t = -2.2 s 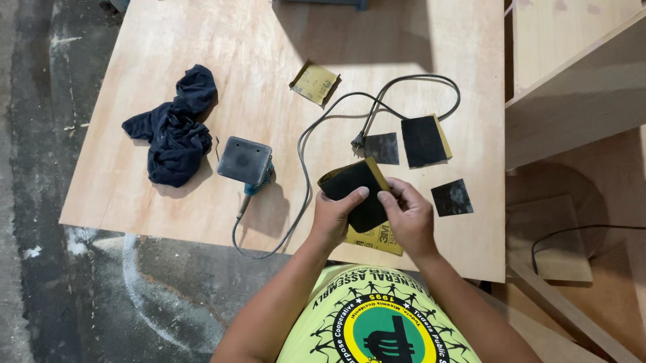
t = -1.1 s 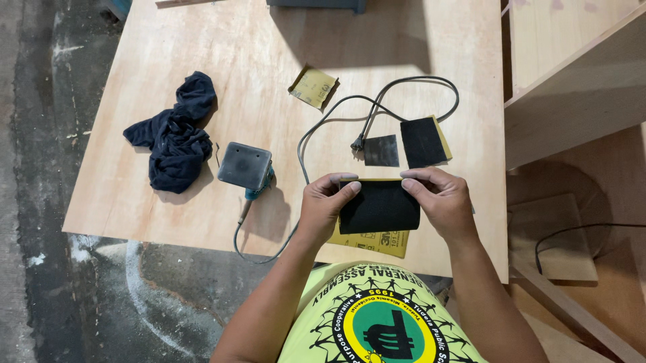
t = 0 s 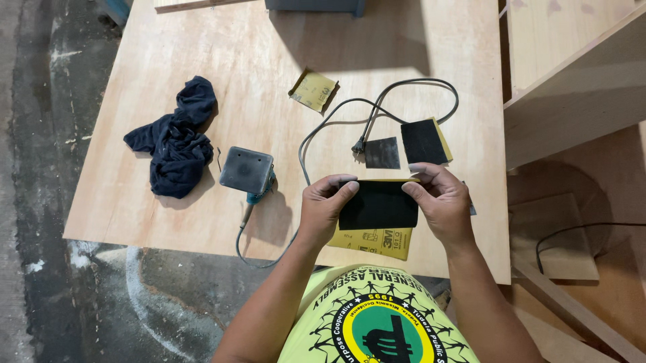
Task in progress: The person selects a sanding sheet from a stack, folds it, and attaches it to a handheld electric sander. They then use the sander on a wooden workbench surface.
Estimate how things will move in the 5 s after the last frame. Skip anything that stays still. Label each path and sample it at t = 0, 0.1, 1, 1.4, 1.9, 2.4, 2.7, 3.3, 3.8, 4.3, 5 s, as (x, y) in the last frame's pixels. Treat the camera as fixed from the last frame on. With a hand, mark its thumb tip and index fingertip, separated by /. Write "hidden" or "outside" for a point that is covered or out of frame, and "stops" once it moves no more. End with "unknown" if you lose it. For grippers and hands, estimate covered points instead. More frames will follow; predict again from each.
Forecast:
black and yellow sandpaper sheet: (378, 205) (379, 205) (384, 217) (389, 215) (390, 217) (390, 218) (390, 220) (389, 222) (387, 225) (384, 230) (382, 200)
left hand: (358, 184)/(355, 176) (359, 184)/(356, 178) (381, 200)/(389, 191) (382, 195)/(387, 186) (384, 196)/(389, 188) (381, 199)/(389, 191) (381, 202)/(389, 194) (383, 206)/(388, 193) (380, 209)/(381, 200) (380, 211)/(388, 201) (366, 193)/(376, 183)
right hand: (405, 184)/(412, 167) (406, 184)/(409, 171) (395, 192)/(391, 186) (405, 183)/(402, 180) (402, 181)/(402, 177) (401, 182)/(400, 181) (400, 182)/(399, 182) (400, 186)/(397, 185) (395, 188)/(392, 187) (388, 190)/(383, 190) (400, 187)/(401, 167)

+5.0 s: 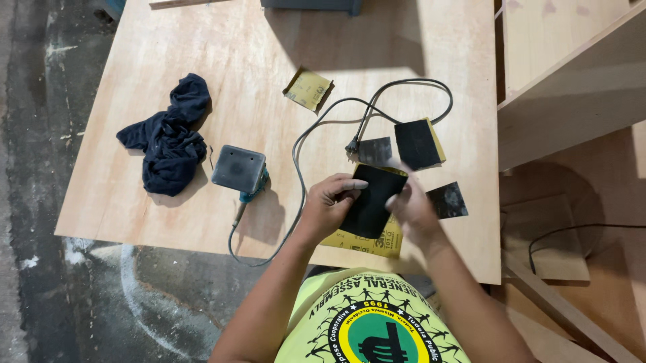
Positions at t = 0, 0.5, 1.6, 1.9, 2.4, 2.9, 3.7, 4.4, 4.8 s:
black and yellow sandpaper sheet: (372, 201) (379, 199) (355, 194) (359, 198) (356, 201) (352, 201) (351, 192) (342, 185) (338, 183)
left hand: (357, 194)/(366, 184) (356, 191)/(366, 184) (333, 183)/(339, 176) (336, 188)/(343, 180) (335, 191)/(342, 183) (329, 190)/(335, 184) (325, 185)/(334, 179) (315, 185)/(323, 173) (312, 182)/(318, 169)
right hand: (390, 189)/(392, 167) (368, 196)/(383, 192) (374, 186)/(381, 187) (382, 181)/(390, 180) (383, 172)/(389, 172) (374, 190)/(373, 197) (370, 192)/(363, 207) (372, 200)/(363, 219) (367, 202)/(367, 226)

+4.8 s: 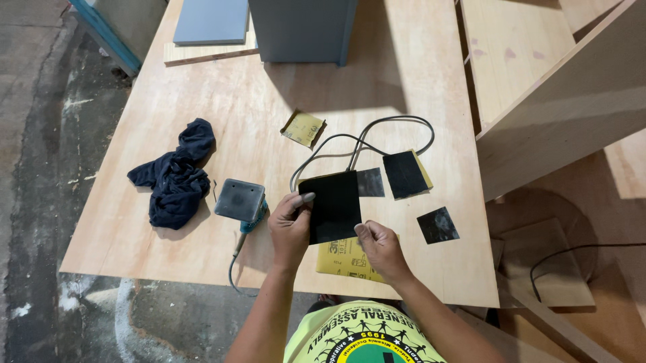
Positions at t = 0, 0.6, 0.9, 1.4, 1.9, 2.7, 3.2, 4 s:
black and yellow sandpaper sheet: (331, 207) (329, 208) (330, 208) (344, 240) (353, 238) (341, 247) (342, 241) (346, 248)
left hand: (307, 207)/(312, 194) (307, 205)/(309, 194) (309, 209)/(309, 202) (340, 226)/(343, 221) (344, 225)/(342, 221) (334, 234)/(335, 228) (332, 238)/(333, 232) (342, 238)/(341, 236)
right hand: (359, 224)/(361, 246) (356, 229)/(360, 251) (357, 229)/(360, 240) (358, 240)/(356, 237) (357, 223)/(359, 223) (345, 228)/(346, 226) (351, 232)/(357, 227) (349, 237)/(350, 229)

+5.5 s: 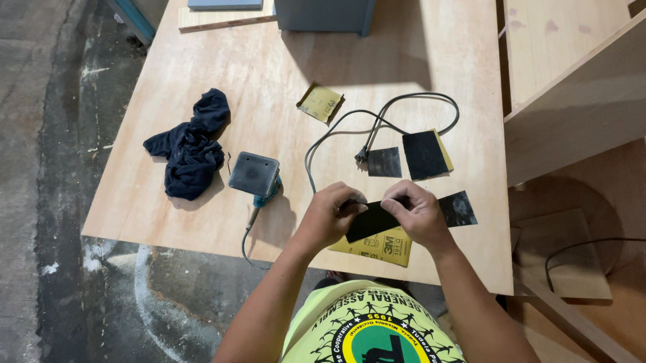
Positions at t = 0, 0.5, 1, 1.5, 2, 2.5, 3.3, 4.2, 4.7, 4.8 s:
black and yellow sandpaper sheet: (371, 219) (369, 217) (367, 217) (372, 195) (381, 207) (396, 189) (360, 175) (354, 177) stops
dark square metal scraper: (456, 210) (456, 210) (456, 210) (456, 210) (458, 206) (456, 213) (401, 228) (387, 244) stops
left hand: (363, 209)/(364, 202) (362, 211)/(355, 205) (354, 208)/(352, 201) (321, 202)/(324, 191) (377, 209)/(373, 205) (397, 182)/(395, 182) (350, 169)/(353, 171) (343, 171)/(349, 173) stops
right hand: (382, 202)/(385, 202) (391, 201)/(394, 202) (396, 204)/(397, 204) (404, 197)/(403, 193) (445, 211)/(470, 206) (455, 221)/(472, 216) (399, 224)/(398, 215) (388, 234)/(380, 226) stops

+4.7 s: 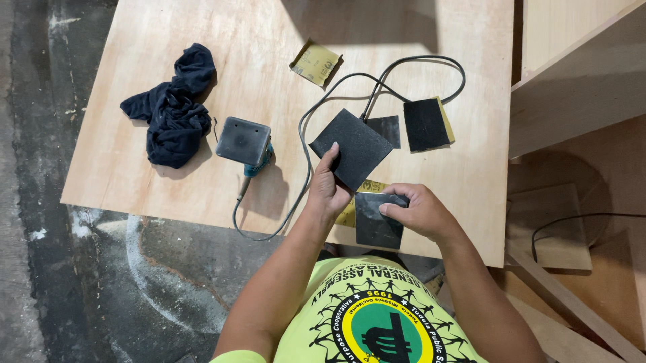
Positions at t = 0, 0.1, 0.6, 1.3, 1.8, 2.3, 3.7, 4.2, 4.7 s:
black and yellow sandpaper sheet: (351, 149) (352, 149) (354, 152) (358, 166) (359, 162) (361, 165) (344, 168) (358, 177) (360, 178)
dark square metal scraper: (381, 220) (380, 220) (381, 223) (387, 199) (392, 193) (392, 194) (387, 191) (387, 193) hidden
left hand: (340, 142)/(345, 144) (340, 142)/(345, 144) (343, 144)/(348, 146) (352, 158)/(348, 157) (358, 153)/(351, 149) (368, 164)/(358, 156) (337, 158)/(332, 155) (353, 160)/(347, 162) (354, 160)/(347, 163)
right hand: (382, 209)/(375, 200) (382, 209)/(375, 201) (384, 214)/(376, 204) (394, 188)/(393, 186) (404, 180)/(403, 178) (403, 180)/(405, 177) (406, 178)/(404, 173) (396, 169)/(393, 168) (391, 163)/(388, 166)

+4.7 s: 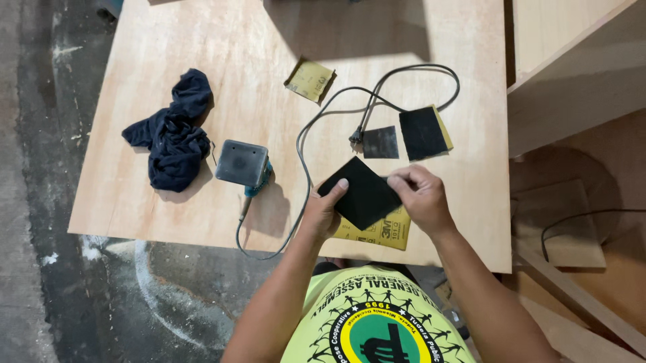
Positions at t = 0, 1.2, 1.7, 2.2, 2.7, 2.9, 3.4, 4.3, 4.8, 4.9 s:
black and yellow sandpaper sheet: (359, 193) (329, 169) (389, 180) (433, 128) stops
black and yellow sandpaper sheet: (376, 230) (376, 230) (376, 230) (376, 230) (366, 220) (359, 222) (367, 206) (366, 201) (384, 223) (386, 224)
dark square metal scraper: hidden (431, 200) (444, 216) (457, 219) (443, 209) (435, 206) (431, 205) (431, 205) hidden hidden
left hand: (352, 176)/(346, 179) (322, 157)/(308, 151) (385, 175)/(375, 165) (420, 130)/(382, 117) (370, 238)/(378, 197) (364, 233)/(366, 191) (333, 223)/(332, 214) (352, 198)/(355, 192) (375, 212)/(378, 200) (375, 213)/(381, 201)
right hand: (390, 177)/(386, 180) (455, 191)/(454, 193) (460, 208)/(459, 209) (471, 212)/(471, 212) (447, 199)/(450, 196) (441, 195)/(453, 182) (389, 213)/(392, 204) (375, 207)/(371, 200) (398, 196)/(394, 182) (399, 191)/(393, 181)

